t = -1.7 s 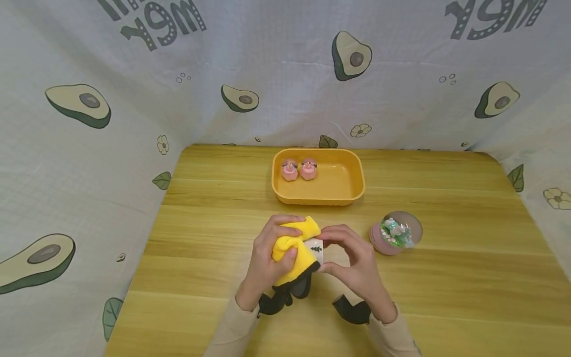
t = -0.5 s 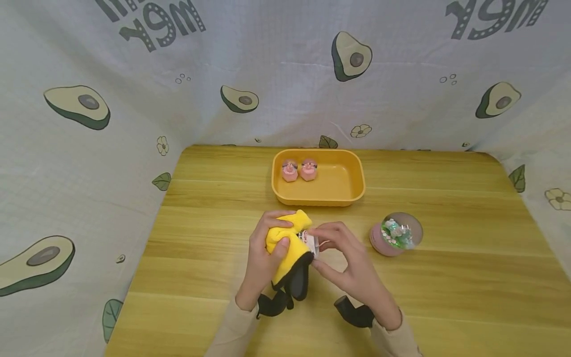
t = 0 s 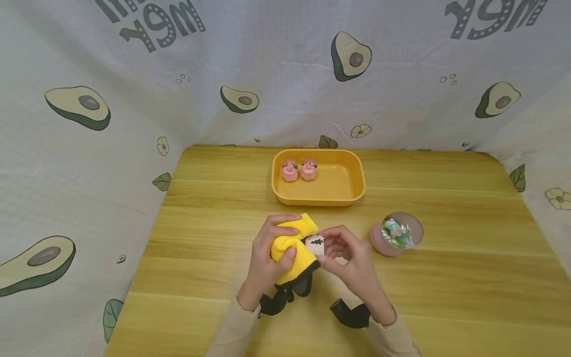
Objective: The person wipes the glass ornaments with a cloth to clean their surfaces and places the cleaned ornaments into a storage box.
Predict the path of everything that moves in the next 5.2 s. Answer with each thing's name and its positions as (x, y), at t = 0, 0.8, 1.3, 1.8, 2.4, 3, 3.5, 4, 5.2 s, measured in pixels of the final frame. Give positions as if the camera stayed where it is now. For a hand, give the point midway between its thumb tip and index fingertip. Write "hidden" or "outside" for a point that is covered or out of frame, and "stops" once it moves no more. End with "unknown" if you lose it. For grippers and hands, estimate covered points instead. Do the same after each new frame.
yellow and dark gray cleaning cloth: (294, 252) (290, 243) (293, 245) (289, 242) (289, 243) (290, 243) (290, 241) (295, 243) (292, 249)
small Santa snow globe with white base: (311, 245) (315, 243) (319, 238) (332, 231) (338, 235) (335, 234) (323, 234) (314, 240) (310, 243)
left hand: (307, 241) (295, 232) (301, 234) (295, 231) unknown
right hand: (330, 248) (332, 249) (338, 246) (347, 237) (342, 238) (344, 235) (339, 239) (334, 251) (327, 248)

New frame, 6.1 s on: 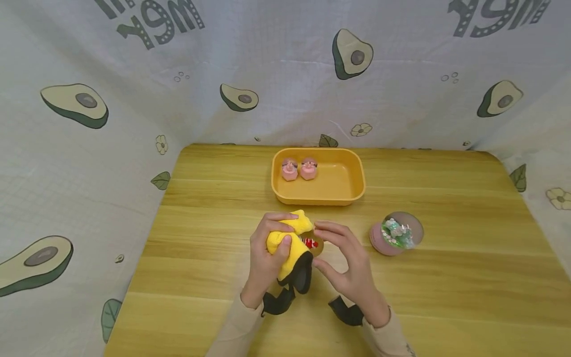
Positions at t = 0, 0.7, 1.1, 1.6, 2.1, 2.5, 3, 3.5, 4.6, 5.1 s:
left hand: (302, 236) (304, 237) (302, 235) (308, 239) (305, 235) (309, 241) (305, 236) (309, 240) (313, 244) (305, 237)

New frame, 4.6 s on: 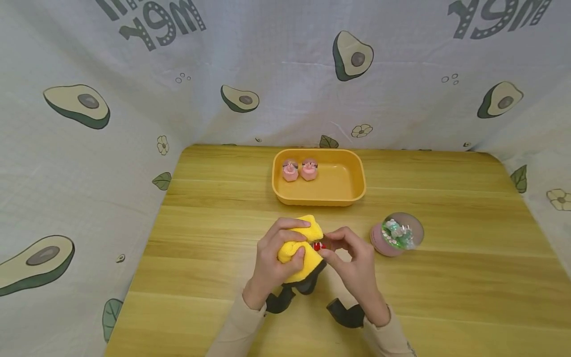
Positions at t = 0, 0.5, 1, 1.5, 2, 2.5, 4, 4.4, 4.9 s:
yellow and dark gray cleaning cloth: (301, 251) (294, 250) (298, 247) (297, 246) (295, 246) (287, 246) (283, 252) stops
small Santa snow globe with white base: (318, 246) (313, 244) (316, 243) (322, 239) (326, 237) (330, 224) (330, 174) (328, 171) (326, 171)
left hand: (313, 245) (306, 237) (310, 241) (311, 239) (308, 237) (298, 236) (294, 239) unknown
right hand: (331, 245) (329, 246) (334, 242) (335, 237) (339, 233) (342, 218) (341, 166) stops

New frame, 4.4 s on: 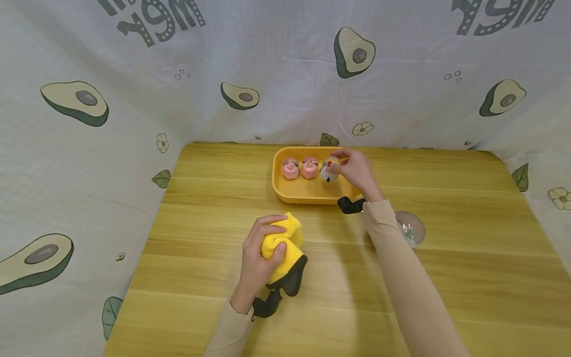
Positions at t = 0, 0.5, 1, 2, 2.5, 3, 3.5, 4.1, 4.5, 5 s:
right hand: (340, 161) (339, 162) (339, 162) (340, 160) (343, 155) (357, 155) (395, 167) (432, 192) (443, 210) (437, 226)

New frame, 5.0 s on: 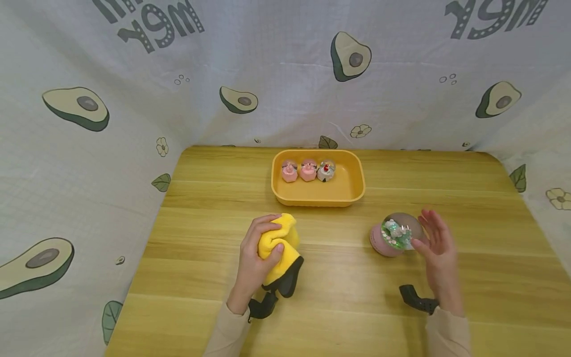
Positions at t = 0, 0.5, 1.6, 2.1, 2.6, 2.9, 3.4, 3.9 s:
large snow globe with pink base: (397, 234) (397, 235) (397, 235) (399, 233) (413, 224) (418, 221) (402, 220) (372, 222)
right hand: (434, 227) (421, 235) (399, 240) (405, 240) (411, 236) (414, 233) (408, 230) (398, 228)

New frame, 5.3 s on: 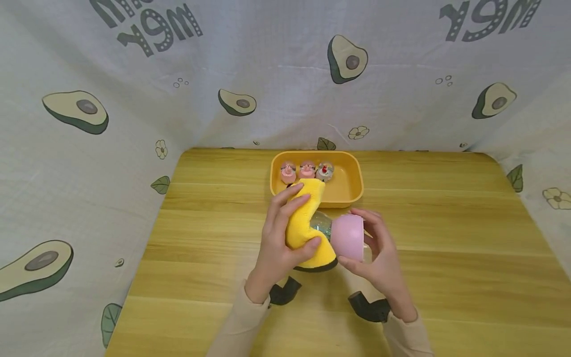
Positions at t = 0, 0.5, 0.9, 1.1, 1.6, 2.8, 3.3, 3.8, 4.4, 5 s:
yellow and dark gray cleaning cloth: (307, 226) (310, 229) (313, 229) (313, 229) (305, 236) (301, 235) (304, 235) (297, 234) (301, 231) (300, 228)
large snow globe with pink base: (332, 232) (334, 233) (336, 232) (334, 231) (329, 236) (324, 240) (325, 238) (319, 238) (325, 233) (322, 237)
left hand: (325, 219) (334, 227) (337, 228) (337, 228) (330, 234) (325, 234) (328, 240) (321, 236) stops
right hand: (358, 236) (356, 235) (357, 233) (357, 233) (351, 237) (347, 244) (346, 239) (341, 246) (347, 233) (346, 243)

